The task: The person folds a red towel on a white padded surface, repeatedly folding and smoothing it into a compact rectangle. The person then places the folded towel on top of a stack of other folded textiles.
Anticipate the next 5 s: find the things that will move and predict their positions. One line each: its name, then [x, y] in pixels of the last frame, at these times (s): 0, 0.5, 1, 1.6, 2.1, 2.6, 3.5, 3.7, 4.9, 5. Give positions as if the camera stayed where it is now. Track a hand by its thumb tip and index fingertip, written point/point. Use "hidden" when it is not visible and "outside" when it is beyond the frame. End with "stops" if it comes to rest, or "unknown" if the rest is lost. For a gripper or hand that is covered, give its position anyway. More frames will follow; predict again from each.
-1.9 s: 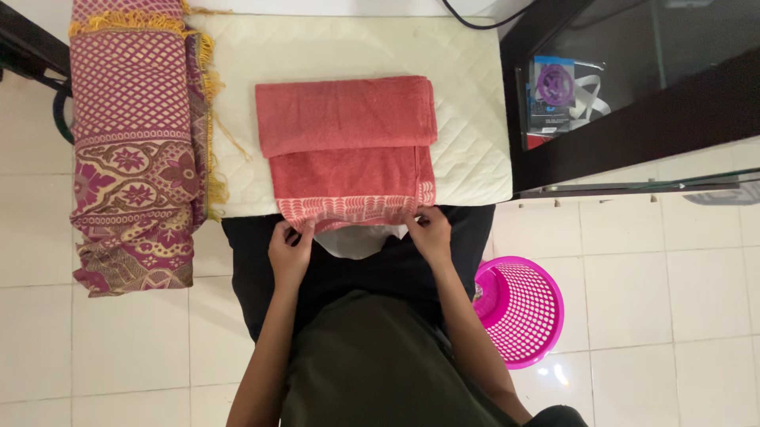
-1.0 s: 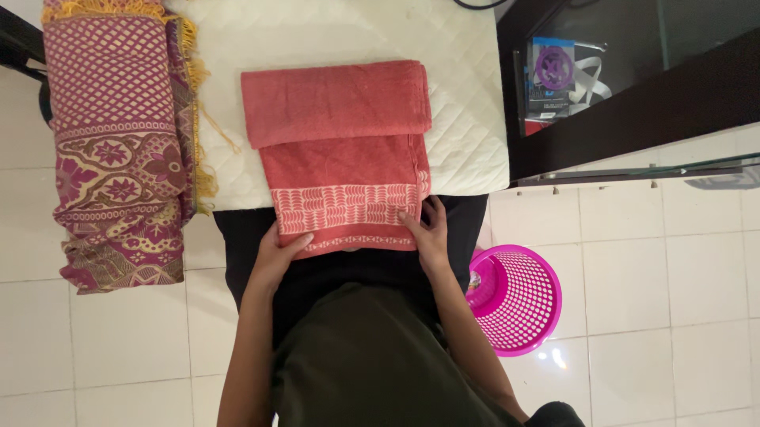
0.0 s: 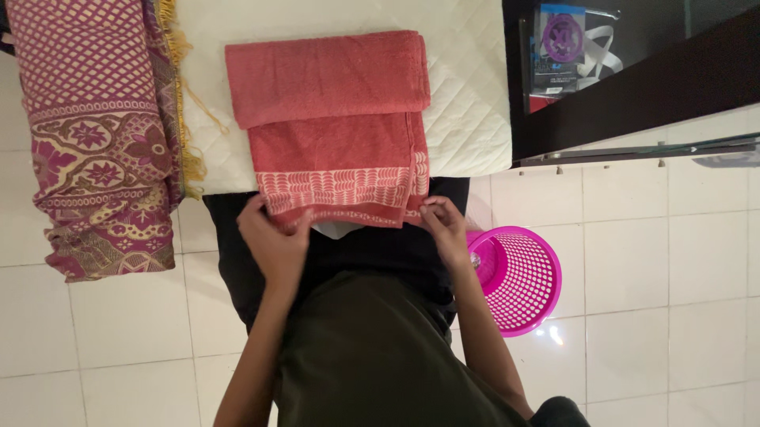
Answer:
left hand: [309, 212]/[270, 200] [403, 228]/[398, 223] [395, 224]/[395, 212] [419, 225]/[422, 209] [400, 169]/[417, 145] [411, 117]/[412, 115] [415, 108]/[422, 108] [401, 117]/[409, 119] [412, 186]/[423, 156] [408, 196]/[418, 163]
right hand: [426, 209]/[427, 203] [422, 219]/[421, 210] [423, 217]/[422, 208] [426, 221]/[416, 212] [422, 225]/[418, 216] [427, 224]/[426, 216] [422, 230]/[424, 225] [421, 237]/[423, 232] [420, 225]/[426, 221] [419, 224]/[424, 219]

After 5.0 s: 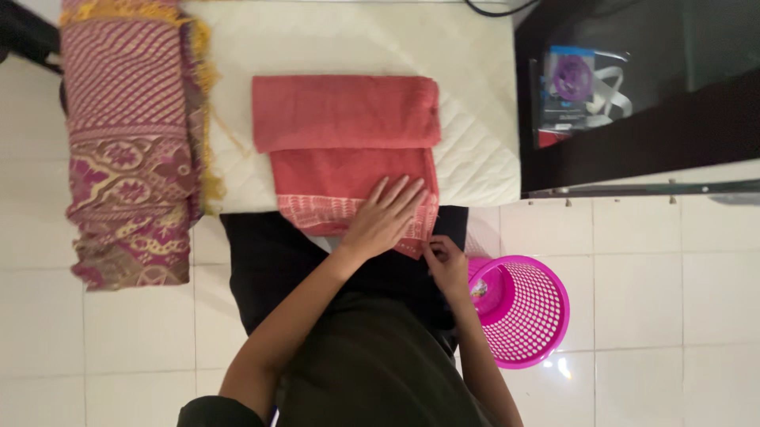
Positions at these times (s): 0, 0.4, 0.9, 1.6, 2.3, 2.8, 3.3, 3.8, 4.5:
red towel with patterned border: [349, 157] [354, 157] [355, 168] [340, 162] [349, 161] [352, 157] [357, 177] [355, 69] [356, 76]
left hand: [414, 219]/[424, 188] [300, 214]/[281, 217] [301, 244]/[295, 246] [282, 187]/[268, 179] [323, 126]/[298, 87] [288, 132]/[274, 87] [270, 180]/[261, 127] [214, 4]/outside [285, 27]/outside
right hand: [424, 246]/[428, 242] [423, 240]/[426, 234] [430, 231]/[424, 243] [408, 185]/[419, 187] [396, 118]/[417, 88] [412, 132]/[421, 89] [453, 182]/[453, 143] outside [430, 31]/[440, 3]

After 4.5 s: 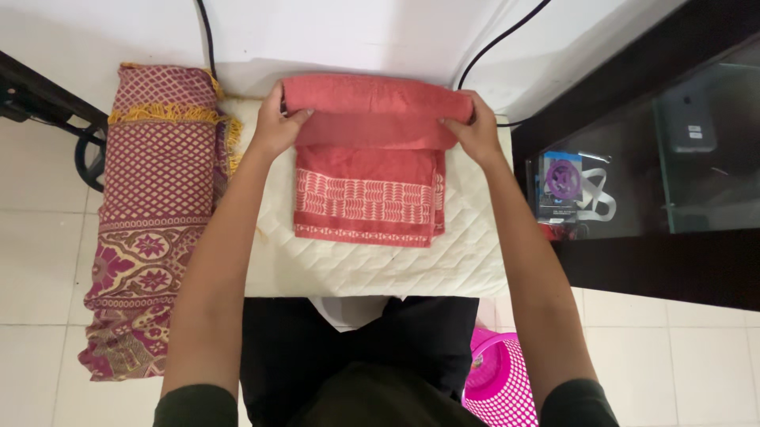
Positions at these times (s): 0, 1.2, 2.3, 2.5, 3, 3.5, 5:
red towel with patterned border: [373, 154] [368, 191] [368, 197] [367, 199] [368, 201] [367, 198] [368, 156]
left hand: [310, 111]/[299, 84] [298, 206]/[287, 176] [312, 212]/[295, 209] [313, 214]/[293, 212] [312, 248]/[306, 234] [298, 242]/[300, 221] [303, 233]/[314, 215]
right hand: [441, 120]/[450, 98] [442, 222]/[440, 205] [429, 229]/[426, 194] [425, 230]/[429, 193] [409, 252]/[414, 231] [420, 252]/[415, 224] [393, 255]/[392, 235]

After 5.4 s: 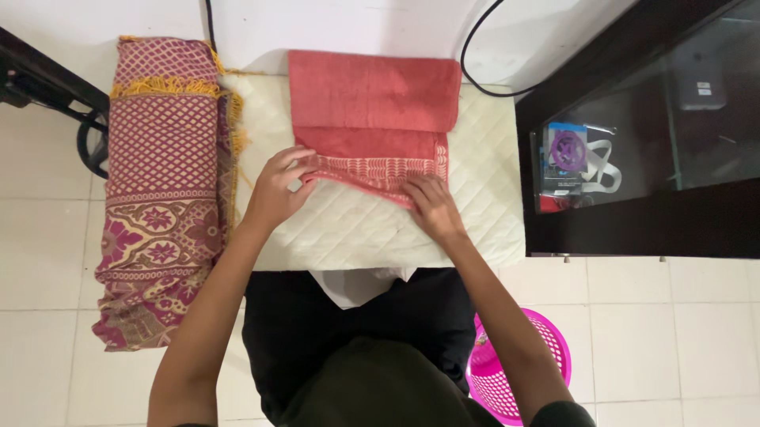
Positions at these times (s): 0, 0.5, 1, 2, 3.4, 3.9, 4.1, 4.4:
red towel with patterned border: [373, 122] [376, 113] [376, 106] [376, 104] [371, 111] [377, 142] [376, 150] [375, 157]
left hand: [314, 181]/[313, 168] [310, 161]/[304, 167] [306, 133]/[301, 148] [308, 125]/[299, 134] [306, 93]/[304, 72] [300, 157]/[303, 138] [285, 162]/[303, 154] [310, 151]/[324, 134]
right hand: [411, 206]/[404, 184] [435, 175]/[433, 173] [430, 127]/[443, 142] [430, 132]/[432, 134] [439, 99]/[439, 83] [450, 166]/[458, 133] [459, 181]/[456, 150] [458, 162]/[461, 140]

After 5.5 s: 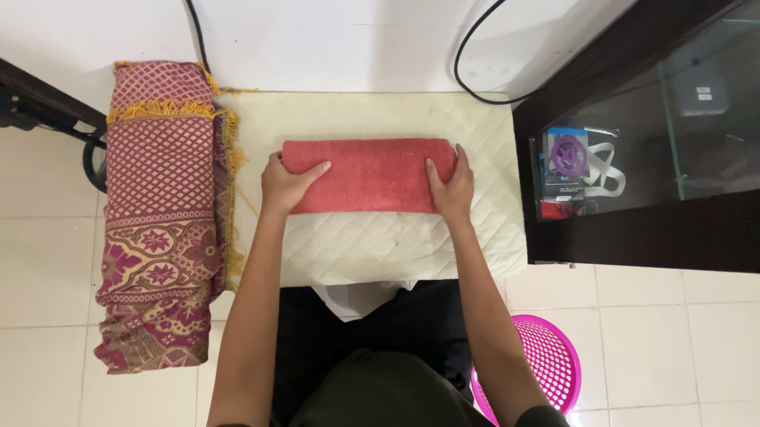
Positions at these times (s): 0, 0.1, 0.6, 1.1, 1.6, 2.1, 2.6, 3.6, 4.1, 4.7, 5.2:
red towel with patterned border: [368, 176] [370, 176] [368, 183] [365, 240] [363, 250] [364, 241] [367, 245] [360, 244] [361, 248] [363, 240] [366, 238]
left hand: [326, 165]/[287, 154] [326, 167]/[300, 161] [325, 176]/[292, 160] [317, 235]/[281, 220] [337, 244]/[332, 225] [330, 241]/[294, 210] [316, 269]/[299, 225] [281, 248]/[285, 239] [305, 272]/[308, 247] [334, 241]/[302, 208] [352, 229]/[346, 201]
right hand: [428, 162]/[460, 145] [427, 162]/[460, 148] [426, 169]/[438, 153] [426, 215]/[441, 202] [400, 230]/[404, 210] [408, 223]/[432, 190] [429, 243]/[429, 211] [450, 252]/[427, 233] [424, 239]/[420, 219] [403, 230]/[421, 199] [365, 225]/[367, 200]

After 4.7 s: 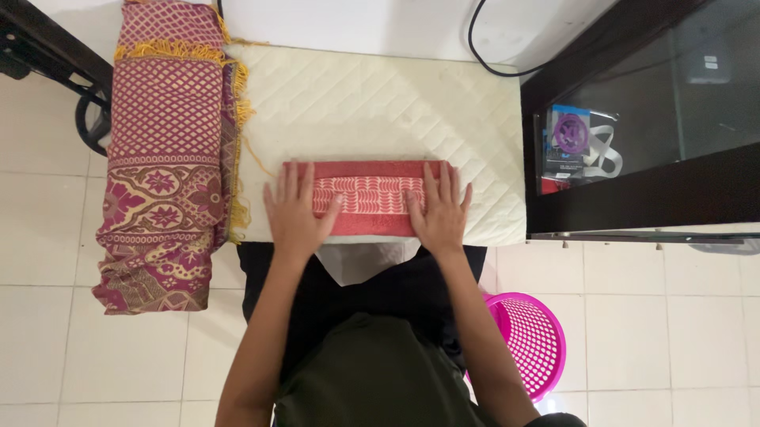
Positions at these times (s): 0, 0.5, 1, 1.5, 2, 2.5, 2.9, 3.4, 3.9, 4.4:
red towel with patterned border: [368, 198] [371, 197] [371, 200] [371, 198] [366, 216] [324, 174] [280, 135] [279, 136] stops
left hand: [339, 198]/[309, 163] [357, 188]/[353, 160] [337, 193]/[320, 167] [326, 182]/[293, 187] [311, 201]/[288, 202] [273, 214]/[268, 211] [278, 206]/[258, 203] [278, 203]/[262, 202] [332, 246]/[331, 247] [377, 245]/[359, 207]
right hand: [408, 192]/[427, 163] [370, 185]/[373, 161] [424, 181]/[427, 162] [436, 174]/[453, 172] [428, 215]/[438, 188] [390, 120]/[387, 103] [309, 52]/[318, 41] [330, 76]/[341, 61] [363, 208]/[361, 191] [417, 224]/[432, 197]

